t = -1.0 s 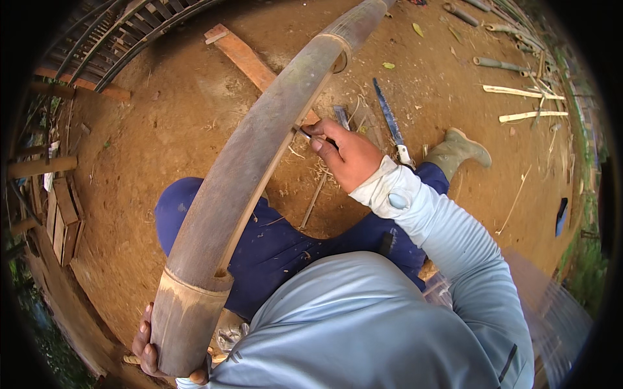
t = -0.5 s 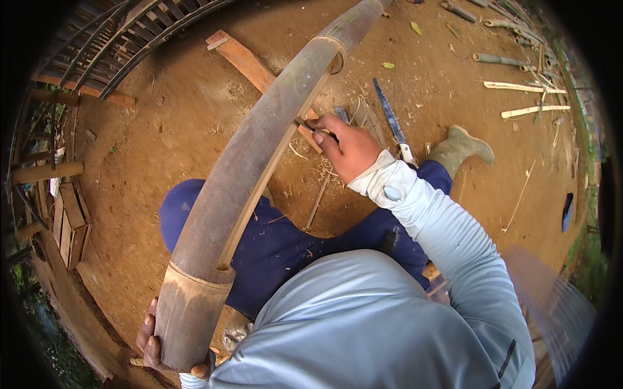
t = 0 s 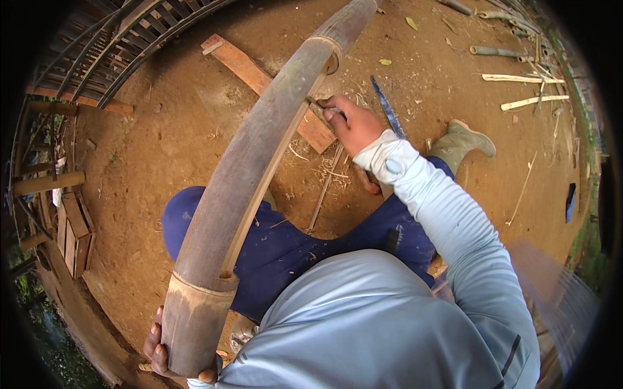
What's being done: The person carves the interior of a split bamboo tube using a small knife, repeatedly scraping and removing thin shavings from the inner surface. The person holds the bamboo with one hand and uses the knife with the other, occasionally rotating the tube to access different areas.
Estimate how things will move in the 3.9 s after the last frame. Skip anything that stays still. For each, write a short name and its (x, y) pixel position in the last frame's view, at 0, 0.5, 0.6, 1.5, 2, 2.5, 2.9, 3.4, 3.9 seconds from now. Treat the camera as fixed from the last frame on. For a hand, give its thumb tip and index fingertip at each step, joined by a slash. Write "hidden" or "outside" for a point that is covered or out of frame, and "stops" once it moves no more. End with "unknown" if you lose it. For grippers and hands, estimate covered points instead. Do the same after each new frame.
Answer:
small carving knife: (321, 107) (317, 109) (317, 110) (320, 103) (315, 114) (321, 102) (324, 89) (330, 84) (328, 84)
right hand: (324, 124)/(321, 116) (323, 119)/(321, 112) (322, 120)/(319, 113) (331, 107)/(329, 101) (324, 110)/(322, 105) (330, 103)/(329, 98) (328, 99)/(328, 95) (334, 93)/(334, 90) (333, 94)/(334, 91)

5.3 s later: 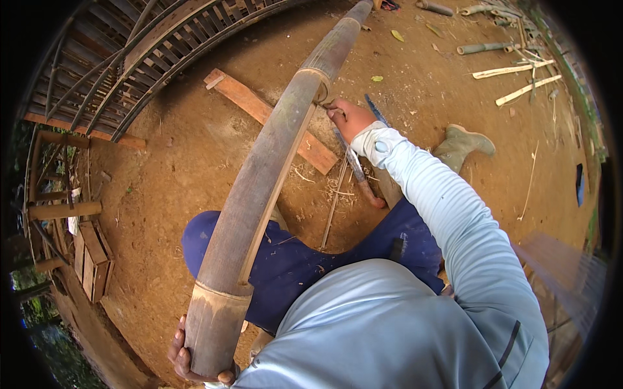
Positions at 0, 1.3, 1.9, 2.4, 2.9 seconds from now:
small carving knife: (325, 108) (310, 126) (325, 110) (340, 108) (341, 91)
left hand: (227, 380)/(177, 348) (216, 381)/(169, 342) (215, 377)/(167, 342) (212, 379)/(166, 337) (215, 380)/(170, 337)
right hand: (329, 114)/(330, 110) (320, 125)/(320, 120) (326, 117)/(327, 114) (333, 118)/(337, 116) (314, 97)/(321, 106)

